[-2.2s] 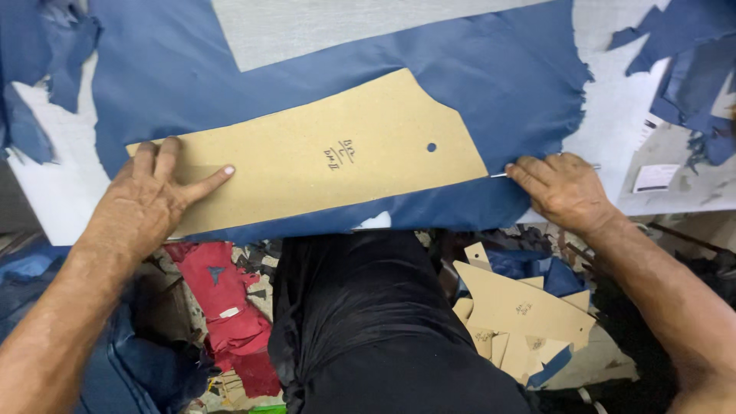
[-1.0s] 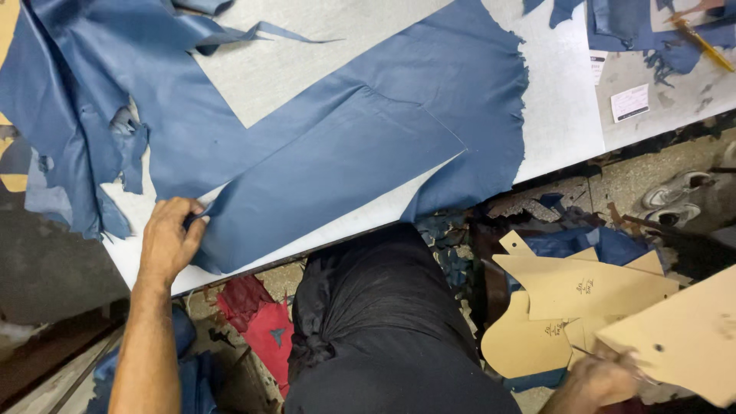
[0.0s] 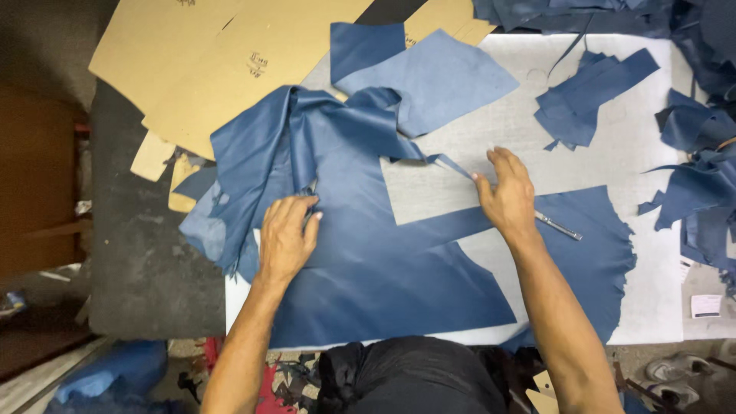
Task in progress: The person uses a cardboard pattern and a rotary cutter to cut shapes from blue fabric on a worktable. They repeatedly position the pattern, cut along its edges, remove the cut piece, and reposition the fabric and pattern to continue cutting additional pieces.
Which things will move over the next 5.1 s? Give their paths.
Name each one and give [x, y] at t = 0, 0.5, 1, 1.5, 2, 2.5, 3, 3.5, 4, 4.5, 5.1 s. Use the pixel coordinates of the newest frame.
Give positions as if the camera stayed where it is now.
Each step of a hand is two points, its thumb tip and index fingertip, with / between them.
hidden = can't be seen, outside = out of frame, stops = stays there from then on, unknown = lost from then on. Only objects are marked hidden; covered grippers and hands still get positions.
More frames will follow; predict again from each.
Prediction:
metal utility knife: [554, 225] [554, 225] [554, 225] [554, 225] [554, 225] [568, 166] [658, 130] [641, 127] [638, 137] [631, 156] [597, 179]
large blue leather hide: [316, 161] [316, 161] [316, 161] [316, 161] [316, 161] [316, 161] [316, 161] [316, 161] [316, 161] [307, 95] [306, 108]
dark blue tapered leather panel: [397, 293] [397, 293] [397, 293] [397, 293] [402, 261] [477, 227] outside outside hidden hidden hidden
light blue tapered leather panel: [425, 80] [470, 57] [502, 163] [374, 267] [383, 260] [440, 232] outside outside outside hidden hidden
left hand: [316, 214]/[312, 200] [441, 99]/[422, 16] [353, 147]/[363, 127] [279, 246]/[270, 229] [328, 256]/[313, 241] [434, 215]/[427, 203] outside outside [564, 22]/[562, 4] [451, 168]/[442, 156] [417, 189]/[406, 188]
right hand: [480, 177]/[494, 155] [530, 39]/[535, 28] unknown

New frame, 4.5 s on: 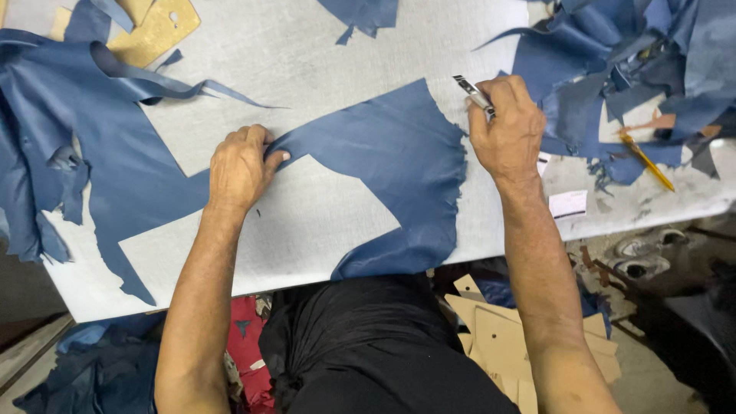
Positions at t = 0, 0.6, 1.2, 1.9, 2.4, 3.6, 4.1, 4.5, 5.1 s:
metal utility knife: [477, 99] [453, 134] [463, 189] [499, 148] [504, 172] [448, 147] [326, 160] [425, 123] [417, 188]
large blue leather hide: [86, 121] [87, 145] [108, 150] [79, 159] stops
small yellow rectangular template: [158, 31] [158, 31] [158, 31] [126, 31] [190, 83] [352, 162] [341, 172] [352, 167] [346, 167]
left hand: [286, 158]/[269, 148] [235, 214]/[224, 214] [290, 232]/[274, 209] [159, 53]/[127, 16] [173, 111]/[157, 92] [391, 217]/[356, 171] [389, 226]/[350, 178] [393, 199]/[377, 155] [359, 178]/[373, 150]
right hand: [469, 108]/[479, 97] [443, 143]/[458, 138] [448, 189]/[477, 191] [494, 153]/[505, 164] [498, 172]/[507, 183] [434, 159]/[446, 142] [352, 163]/[337, 152] [440, 132]/[429, 121] [424, 204]/[422, 188]

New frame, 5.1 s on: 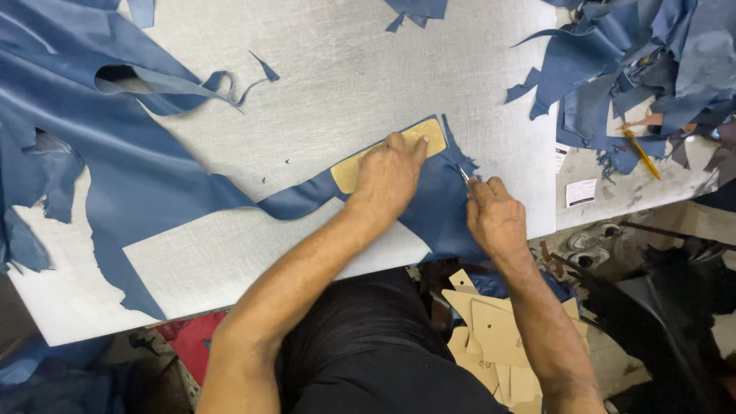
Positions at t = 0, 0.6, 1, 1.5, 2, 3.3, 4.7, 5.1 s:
metal utility knife: [466, 178] [349, 196] [418, 201] [423, 175] [390, 191] [421, 113] [475, 234] [444, 94]
small yellow rectangular template: [389, 154] [400, 148] [399, 154] [399, 159] [398, 157] [261, 132] stops
ragged blue leather offcut: hidden hidden hidden hidden hidden [427, 210] [449, 214] [431, 149]
left hand: [407, 165]/[421, 138] [379, 146]/[410, 136] [362, 165]/[407, 144] [366, 170]/[409, 147] [365, 175]/[406, 143] [341, 146]/[327, 149] [432, 190]/[414, 182] [358, 104]/[329, 115]
right hand: [471, 194]/[471, 178] [347, 201]/[346, 189] [422, 212]/[419, 199] [434, 184]/[426, 174] [374, 202]/[360, 195] [423, 107]/[428, 101] [463, 227]/[470, 228] [434, 104]/[443, 96]

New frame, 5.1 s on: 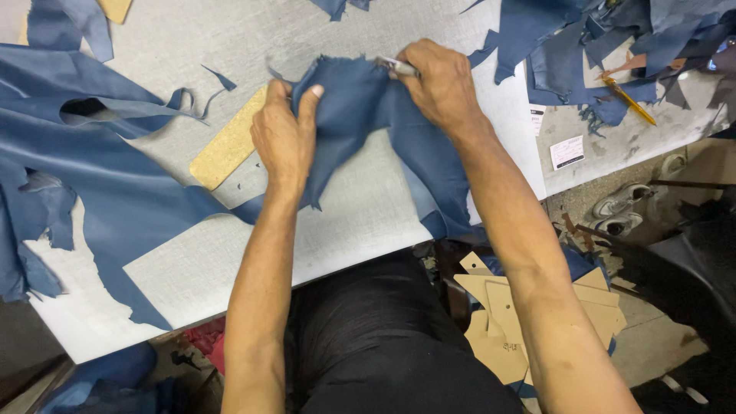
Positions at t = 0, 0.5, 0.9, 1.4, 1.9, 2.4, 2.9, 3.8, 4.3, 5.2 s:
metal utility knife: [398, 67] [474, 184] [496, 188] [496, 173] [491, 161] [333, 127] [466, 111] [459, 182] [373, 177] [464, 158]
small yellow rectangular template: [232, 140] [232, 140] [232, 140] [278, 124] [370, 136] [379, 135] [384, 138] [382, 149] [390, 149] [349, 91]
ragged blue leather offcut: [385, 115] [410, 112] [404, 134] [426, 141] stops
left hand: [322, 92]/[300, 108] [343, 109]/[328, 106] [314, 153]/[281, 124] [282, 137]/[289, 121] [407, 190]/[389, 140] [404, 195]/[372, 148] [401, 174]/[389, 143] [367, 151]/[396, 141] [365, 156]/[403, 144] [321, 125]/[343, 93]
right hand: [391, 78]/[398, 69] [467, 182]/[483, 179] [484, 198]/[496, 187] [478, 172]/[491, 175] [487, 168]/[490, 145] [352, 134]/[339, 121] [480, 122]/[469, 105] [458, 190]/[457, 176] [383, 180]/[371, 174] [462, 161]/[461, 137]

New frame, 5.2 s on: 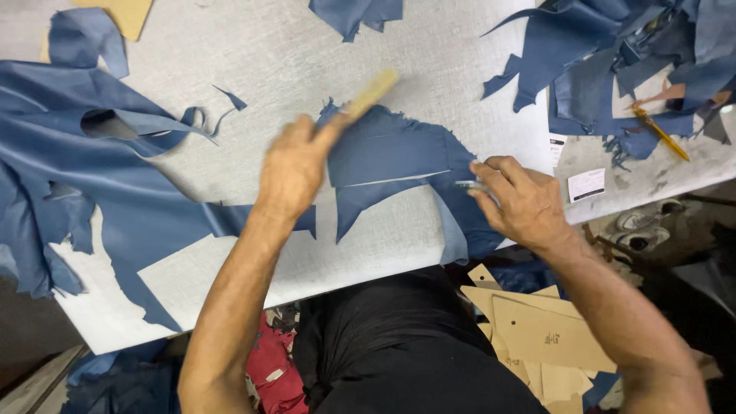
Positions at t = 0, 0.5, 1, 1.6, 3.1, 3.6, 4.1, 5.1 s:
metal utility knife: [476, 186] [489, 76] outside [451, 190] hidden [477, 145] [465, 175] [613, 210]
small yellow rectangular template: [357, 106] [221, 101] stops
ragged blue leather offcut: [449, 178] [449, 178] [449, 178] [457, 229] hidden hidden hidden hidden
blue rectangular leather strip: [389, 158] [446, 102] outside hidden hidden hidden hidden hidden
small jagged blue leather scrap: [368, 121] [361, 110] [317, 201] hidden hidden hidden hidden hidden
blue leather remnant with oval hole: hidden hidden hidden hidden [469, 168] [377, 136] [376, 127] [379, 108]
left hand: [323, 145]/[348, 112] [342, 120]/[323, 118] [291, 245]/[280, 243] [448, 277]/[438, 228] [330, 255]/[330, 264] [330, 248]/[327, 255] [369, 221]/[356, 196] [424, 246]/[429, 206]
right hand: [473, 189]/[475, 164] [474, 80]/[481, 71] outside [449, 163]/[459, 163] [583, 36]/[573, 25] [463, 150]/[481, 145] [453, 173]/[468, 177] [607, 215]/[598, 222]

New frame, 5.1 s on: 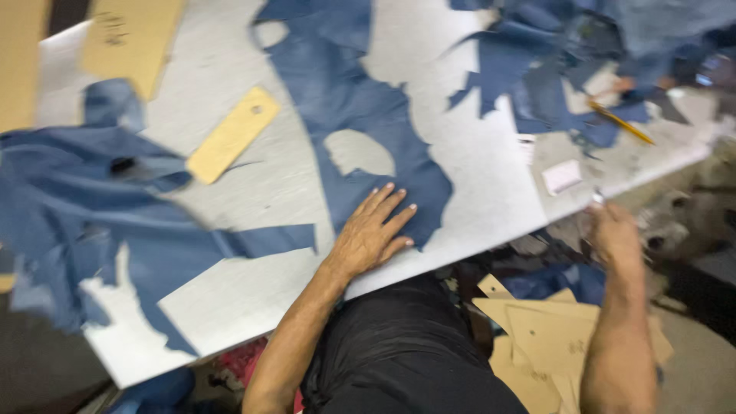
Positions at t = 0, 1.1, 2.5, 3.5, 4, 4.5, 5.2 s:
metal utility knife: [598, 200] [511, 242] [364, 184] [439, 209] [453, 235] [430, 228] [415, 222]
small yellow rectangular template: [232, 135] [349, 167] [379, 195] [377, 197] [384, 211] stops
blue leather remnant with oval hole: [357, 127] [366, 151] stops
left hand: [411, 245]/[410, 207] [314, 191]/[327, 175] [406, 256]/[382, 209] [413, 218]/[416, 181] [408, 272]/[384, 224] [372, 235]/[371, 212] [344, 210]/[386, 197]
right hand: [593, 205]/[587, 214] [506, 252]/[510, 229] [353, 198]/[338, 184] [436, 214]/[437, 204] [457, 242]/[457, 231] [437, 233]/[433, 223] [399, 228]/[387, 219]

